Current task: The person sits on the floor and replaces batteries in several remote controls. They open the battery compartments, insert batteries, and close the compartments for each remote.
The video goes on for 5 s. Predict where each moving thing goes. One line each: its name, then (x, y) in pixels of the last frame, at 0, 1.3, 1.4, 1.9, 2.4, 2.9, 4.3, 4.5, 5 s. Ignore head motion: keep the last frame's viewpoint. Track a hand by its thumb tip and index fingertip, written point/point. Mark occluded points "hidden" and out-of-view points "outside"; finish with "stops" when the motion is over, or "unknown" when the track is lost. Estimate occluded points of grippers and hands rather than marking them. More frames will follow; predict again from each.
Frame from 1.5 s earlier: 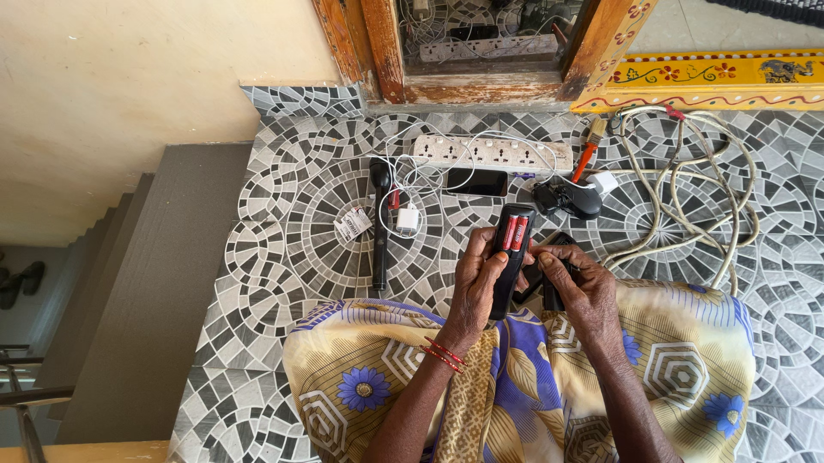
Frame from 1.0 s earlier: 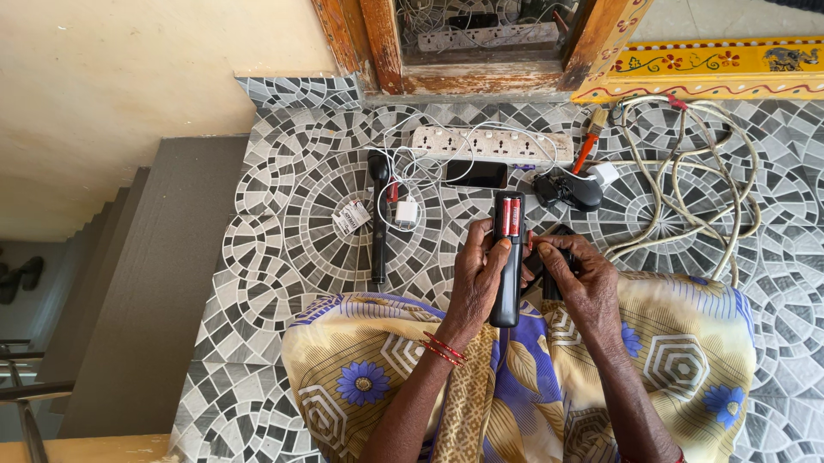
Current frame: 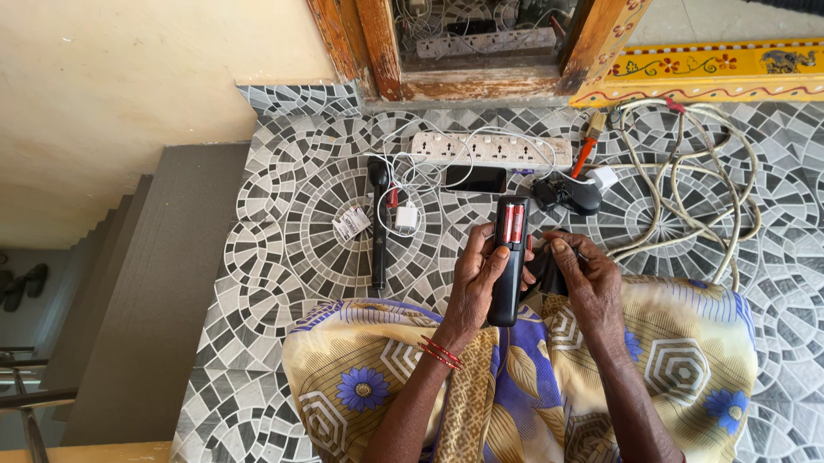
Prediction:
long black remote control: (509, 261) (511, 262) (513, 262) (501, 254) (501, 257) (495, 268) (486, 272) (490, 271) (490, 277)
black battery cover: (554, 273) (551, 274) (551, 273) (538, 295) (534, 288) (531, 296) (520, 298) stops
red battery: (509, 224) (508, 225) (508, 224) (486, 212) (492, 224) (483, 237) hidden (437, 226) (450, 253)
left hand: (505, 247)/(513, 226) (505, 251)/(514, 226) (504, 251)/(514, 227) (485, 239)/(497, 217) (506, 247)/(489, 215) (497, 253)/(480, 218) (470, 240)/(461, 224) (441, 227)/(441, 222) (443, 237)/(447, 235)
right hand: (558, 245)/(546, 239) (559, 249)/(546, 238) (560, 249)/(546, 239) (528, 272)/(519, 261) (505, 293)/(510, 276) (501, 305)/(510, 287) (490, 306)/(498, 293) (494, 302)/(496, 290) (497, 310)/(496, 299)

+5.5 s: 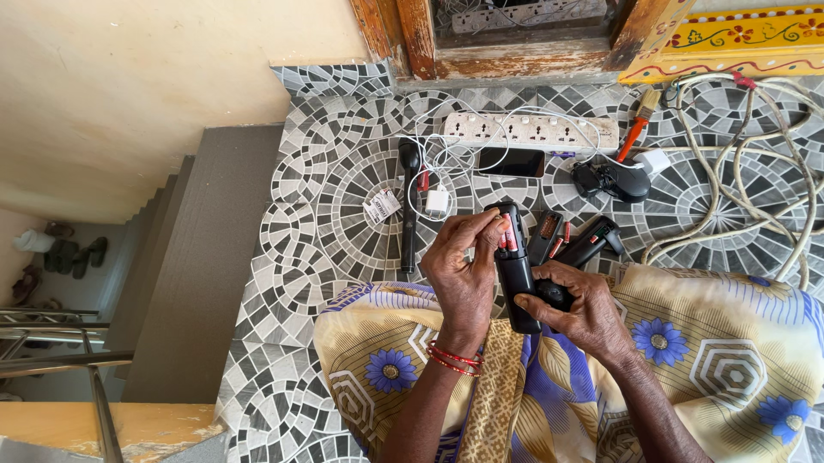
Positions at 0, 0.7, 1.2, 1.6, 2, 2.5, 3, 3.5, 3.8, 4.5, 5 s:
long black remote control: (514, 268) (512, 270) (506, 268) (512, 257) (503, 253) (513, 268) (502, 259) (489, 244) stops
black battery cover: (552, 293) (546, 294) (539, 290) (538, 281) (544, 244) (524, 232) (509, 223) (498, 215) stops
red battery: (502, 231) (500, 232) (495, 227) (509, 219) (507, 214) hidden hidden hidden hidden hidden hidden
left hand: (503, 225)/(499, 211) (498, 219)/(494, 211) (511, 235)/(510, 228) (525, 242)/(537, 235) (484, 223)/(516, 243) (487, 227)/(537, 258) (505, 228)/(515, 238) (491, 217)/(491, 236) (503, 232)/(500, 240) (514, 243)/(504, 237) (503, 220)/(505, 233)
right hand: (520, 303)/(527, 286) (516, 301)/(519, 283) (513, 297)/(514, 285) (515, 285)/(514, 267) (568, 226)/(561, 209) (517, 218)/(516, 199) (522, 207)/(510, 204) (504, 206)/(500, 202) (505, 207)/(501, 200) (518, 212)/(515, 194) (509, 211)/(506, 196)

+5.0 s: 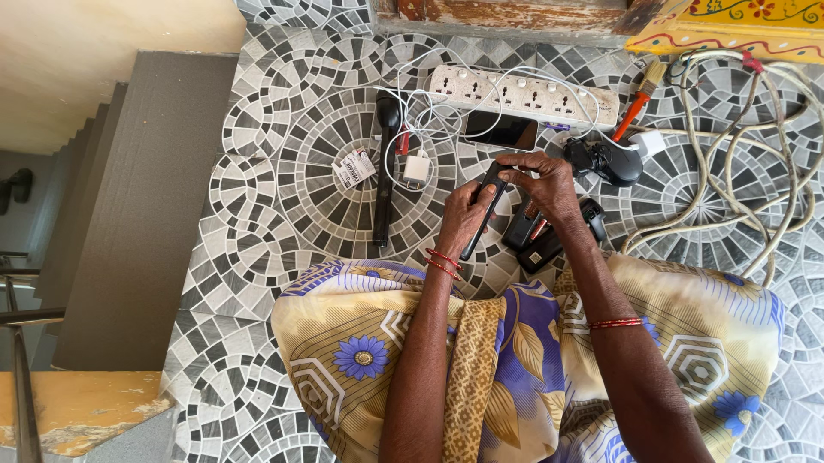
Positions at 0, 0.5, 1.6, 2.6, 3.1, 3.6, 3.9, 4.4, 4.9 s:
long black remote control: (483, 210) (485, 203) (519, 186) (489, 190) (505, 188) (505, 193) (501, 198) stops
black battery cover: (496, 180) (499, 173) (528, 163) (520, 186) (535, 188) (537, 193) (533, 198) (532, 202) (527, 196)
left hand: (494, 185)/(493, 198) (497, 185)/(495, 195) (524, 194)/(517, 154) (514, 205)/(507, 181) (504, 209)/(504, 172) (507, 211)/(503, 178) (513, 219)/(514, 190) (513, 223)/(511, 191) (518, 216)/(514, 190)
right hand: (502, 176)/(501, 158) (505, 169)/(504, 153) (526, 177)/(527, 149) (523, 193)/(525, 181) (545, 186)/(544, 173) (522, 206)/(523, 175) (531, 218)/(526, 183) (545, 218)/(529, 192) (537, 212)/(524, 186)

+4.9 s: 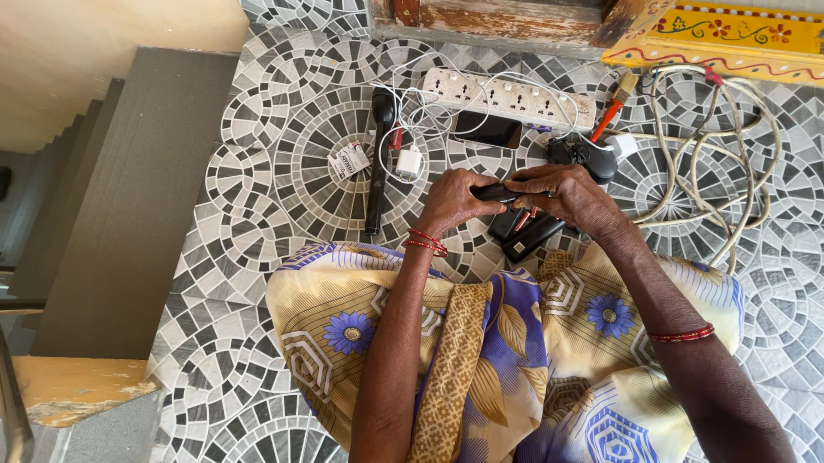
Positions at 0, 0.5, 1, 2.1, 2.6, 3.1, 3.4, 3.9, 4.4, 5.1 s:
long black remote control: (484, 193) (488, 191) (482, 185) (493, 165) (489, 175) (475, 183) (460, 191) stops
black battery cover: (511, 192) (517, 186) (503, 176) (516, 149) (504, 146) (488, 153) (466, 159) (470, 174) hidden hidden
red battery: (520, 219) (520, 219) (520, 219) (520, 219) (520, 219) (520, 219) (520, 219) (520, 219) (520, 219) (537, 213)
left hand: (502, 211)/(499, 188) (495, 209)/(483, 178) (485, 203)/(489, 177) (495, 178)/(477, 161) (486, 170)/(490, 181) (476, 168)/(478, 186) (457, 175)/(462, 189) (458, 190)/(451, 200) (457, 189)/(451, 204) (484, 190)/(483, 188)
right hand: (520, 207)/(509, 183) (510, 205)/(502, 179) (511, 166)/(507, 161) (513, 155)/(533, 116) (515, 151)/(517, 120) (503, 159)/(498, 138) (467, 203)/(468, 193) (462, 213)/(466, 209) (460, 212)/(468, 202) (537, 219)/(540, 206)

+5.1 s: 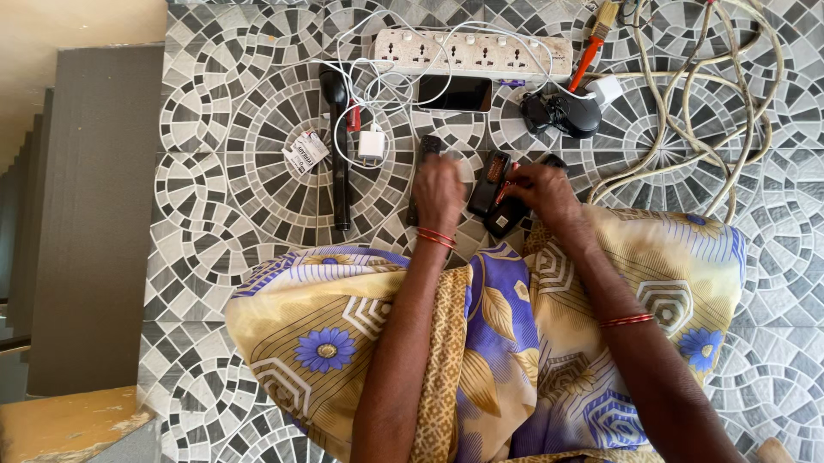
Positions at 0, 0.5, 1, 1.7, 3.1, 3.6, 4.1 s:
short black remote control: (489, 183) (489, 180) (466, 177) (472, 160) (489, 152) stops
red battery: (503, 192) hidden hidden (470, 164) (494, 144) stops
left hand: (451, 166)/(450, 163) (497, 204)/(471, 192) (474, 192)/(451, 174) (488, 173)/(478, 162) (495, 163)/(495, 144) (500, 164)/(502, 147) (503, 163)/(505, 150)
right hand: (510, 190)/(512, 176) (504, 194)/(509, 183) (494, 214)/(493, 207) (484, 171)/(492, 163) (517, 133)/(519, 119) (519, 136)/(526, 121) (522, 130)/(527, 122)

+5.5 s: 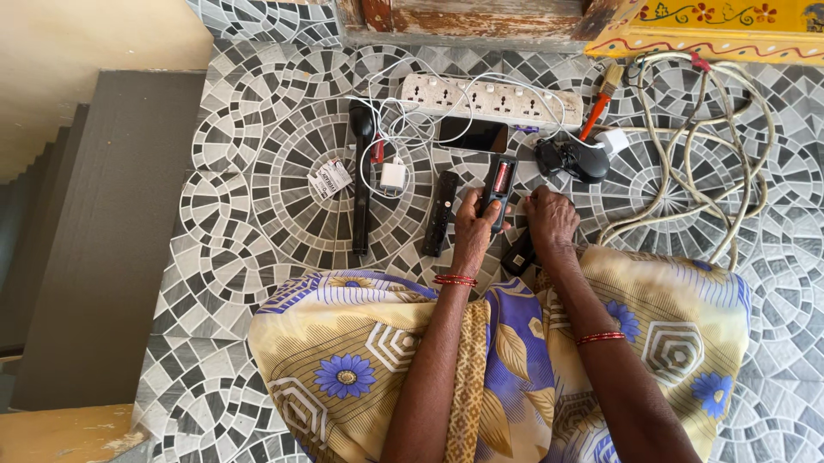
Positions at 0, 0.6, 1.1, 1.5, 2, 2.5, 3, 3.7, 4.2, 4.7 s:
short black remote control: (497, 192) (494, 179) (495, 181) (495, 181) (496, 185) (500, 185) (495, 187) (495, 186) (508, 184) (514, 194)
left hand: (498, 200)/(497, 193) (497, 192)/(492, 182) (499, 194)/(495, 182) (501, 193)/(494, 185) (508, 196)/(499, 188) (510, 196)/(503, 184) (503, 198)/(495, 189) (500, 200)/(494, 188) (507, 202)/(501, 186) (516, 212)/(511, 191)
right hand: (525, 200)/(533, 198) (516, 171)/(524, 160) (508, 181)/(520, 163) (517, 174)/(529, 165) (503, 187)/(507, 167) (516, 185)/(510, 166) (516, 186)/(507, 174) (506, 199)/(511, 176) (520, 189)/(525, 180) (525, 194)/(531, 186)

